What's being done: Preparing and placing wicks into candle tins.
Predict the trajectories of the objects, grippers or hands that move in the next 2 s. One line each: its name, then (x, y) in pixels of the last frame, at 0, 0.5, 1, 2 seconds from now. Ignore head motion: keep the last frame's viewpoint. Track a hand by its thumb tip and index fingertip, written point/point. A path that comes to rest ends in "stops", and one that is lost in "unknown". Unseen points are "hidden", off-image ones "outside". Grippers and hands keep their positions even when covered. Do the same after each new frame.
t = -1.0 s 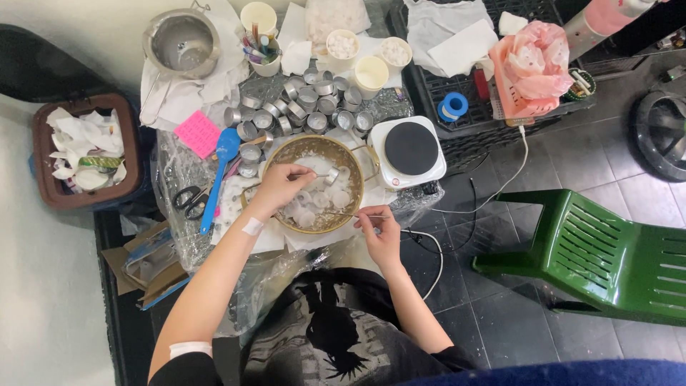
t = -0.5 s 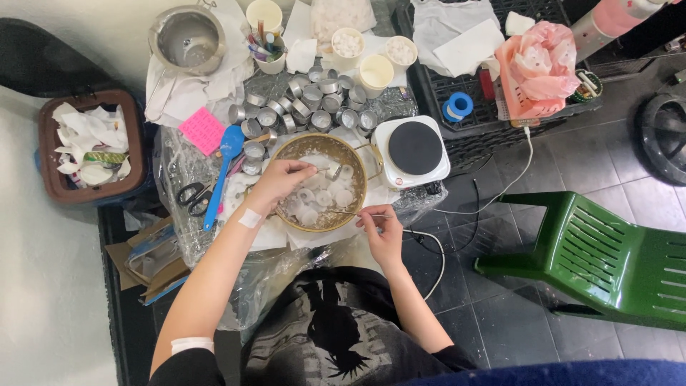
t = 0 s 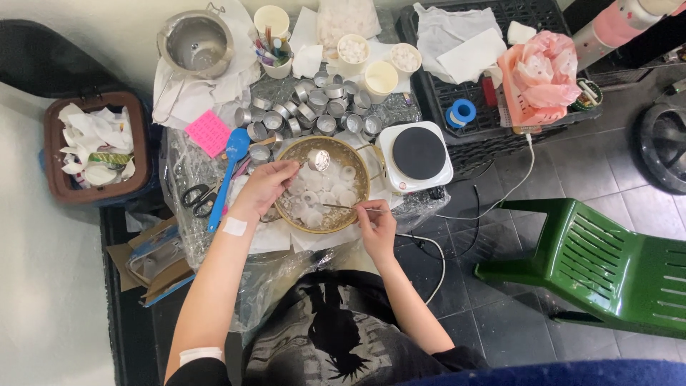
thin metal tool: (352, 207) (353, 208) (353, 208) (348, 170)
right hand: (359, 209)/(363, 207) (362, 210)/(366, 209) (362, 210)/(366, 209) (354, 171)/(358, 171)

